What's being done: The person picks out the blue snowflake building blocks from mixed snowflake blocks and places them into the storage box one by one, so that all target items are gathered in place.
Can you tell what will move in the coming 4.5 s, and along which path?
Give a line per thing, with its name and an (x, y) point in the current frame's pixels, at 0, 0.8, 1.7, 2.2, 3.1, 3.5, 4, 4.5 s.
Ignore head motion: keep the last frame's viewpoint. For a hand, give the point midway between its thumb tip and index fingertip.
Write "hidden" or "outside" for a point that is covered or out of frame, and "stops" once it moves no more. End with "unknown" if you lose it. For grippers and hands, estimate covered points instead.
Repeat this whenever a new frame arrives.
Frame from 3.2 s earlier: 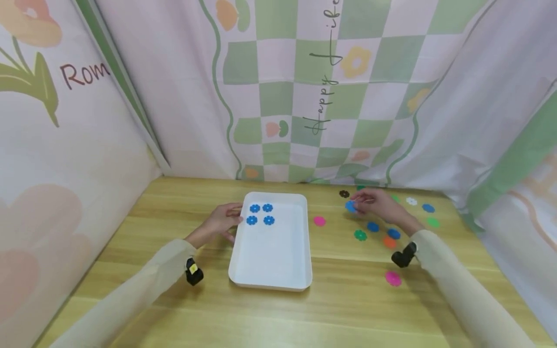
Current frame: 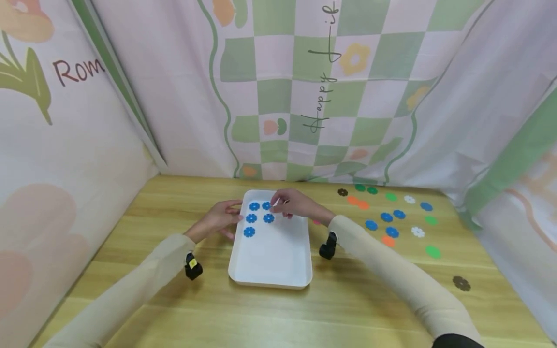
blue snowflake block: (371, 225) (371, 225) (371, 225) (369, 222) (371, 222) (368, 212) (341, 202) (300, 205)
right hand: (283, 208) (346, 198) (380, 221) (382, 222) (383, 223) (381, 210) (356, 200) (316, 202)

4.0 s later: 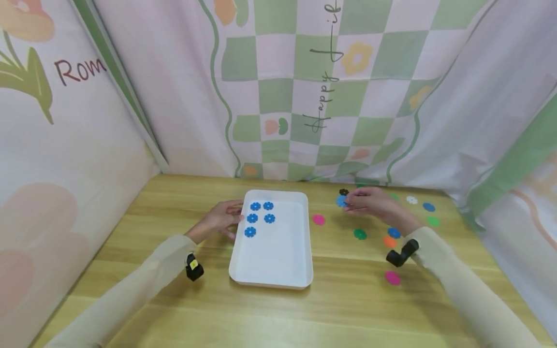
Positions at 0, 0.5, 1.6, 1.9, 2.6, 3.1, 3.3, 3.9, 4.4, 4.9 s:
blue snowflake block: (342, 202) (301, 205) (264, 230) stops
right hand: (358, 200) (317, 202) (279, 228) (282, 225) (304, 200) (347, 190) (360, 192) (388, 202) (401, 214) (400, 218)

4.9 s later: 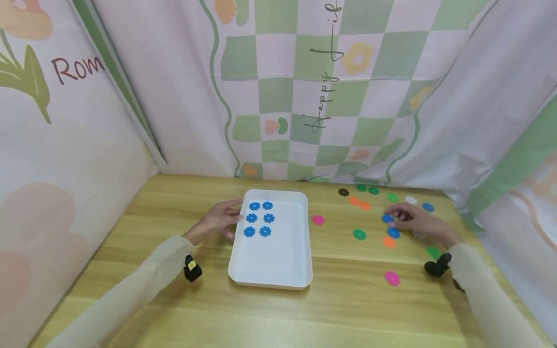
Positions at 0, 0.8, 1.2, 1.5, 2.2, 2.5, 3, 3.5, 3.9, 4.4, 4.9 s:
blue snowflake block: (387, 218) (388, 219) (383, 213) (374, 207) (321, 198) (299, 207) (266, 226) (247, 246) stops
right hand: (399, 219) (399, 219) (393, 209) (383, 204) (337, 196) (313, 203) (281, 222) (262, 240) (261, 241) (268, 230) (288, 212)

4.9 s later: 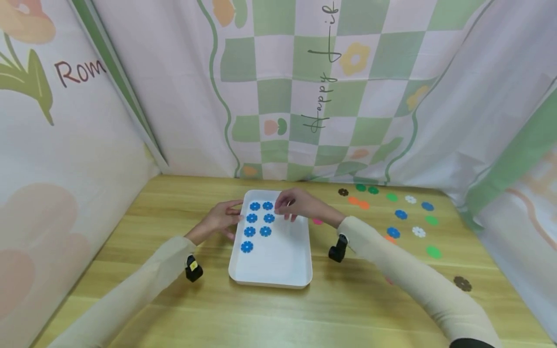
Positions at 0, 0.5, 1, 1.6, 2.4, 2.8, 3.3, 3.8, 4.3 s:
right hand: (287, 211) (313, 202) (340, 199) (368, 198) (403, 200) (410, 208) (415, 210) (413, 213) (413, 216)

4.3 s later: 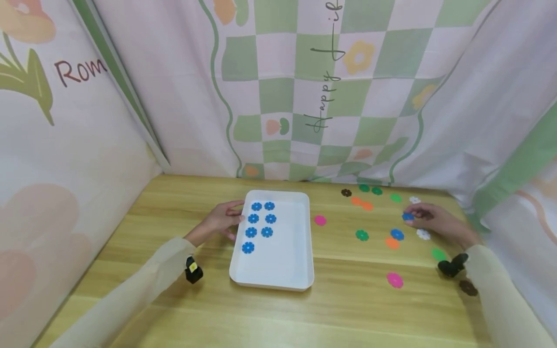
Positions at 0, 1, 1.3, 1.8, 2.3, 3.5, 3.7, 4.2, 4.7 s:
blue snowflake block: (408, 217) (394, 212) (372, 207) (330, 207) (295, 220) (265, 248) stops
right hand: (418, 218) (405, 209) (385, 206) (345, 205) (312, 217) (278, 243) (279, 243) (303, 210) (353, 195)

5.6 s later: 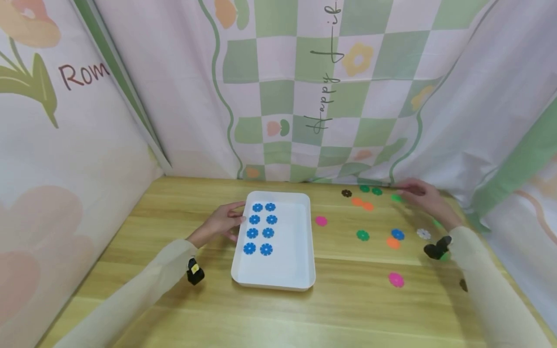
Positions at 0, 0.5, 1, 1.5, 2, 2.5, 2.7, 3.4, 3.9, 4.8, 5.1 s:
blue snowflake block: (433, 207) (433, 207) (433, 207) (432, 207) (433, 209) (429, 208) (426, 207) (379, 189) (333, 192) (265, 237) (256, 252)
right hand: (410, 190) (433, 192) (445, 200) (445, 206) (443, 210) (442, 207) (441, 203) (396, 186) (351, 189) (282, 233) (272, 247)

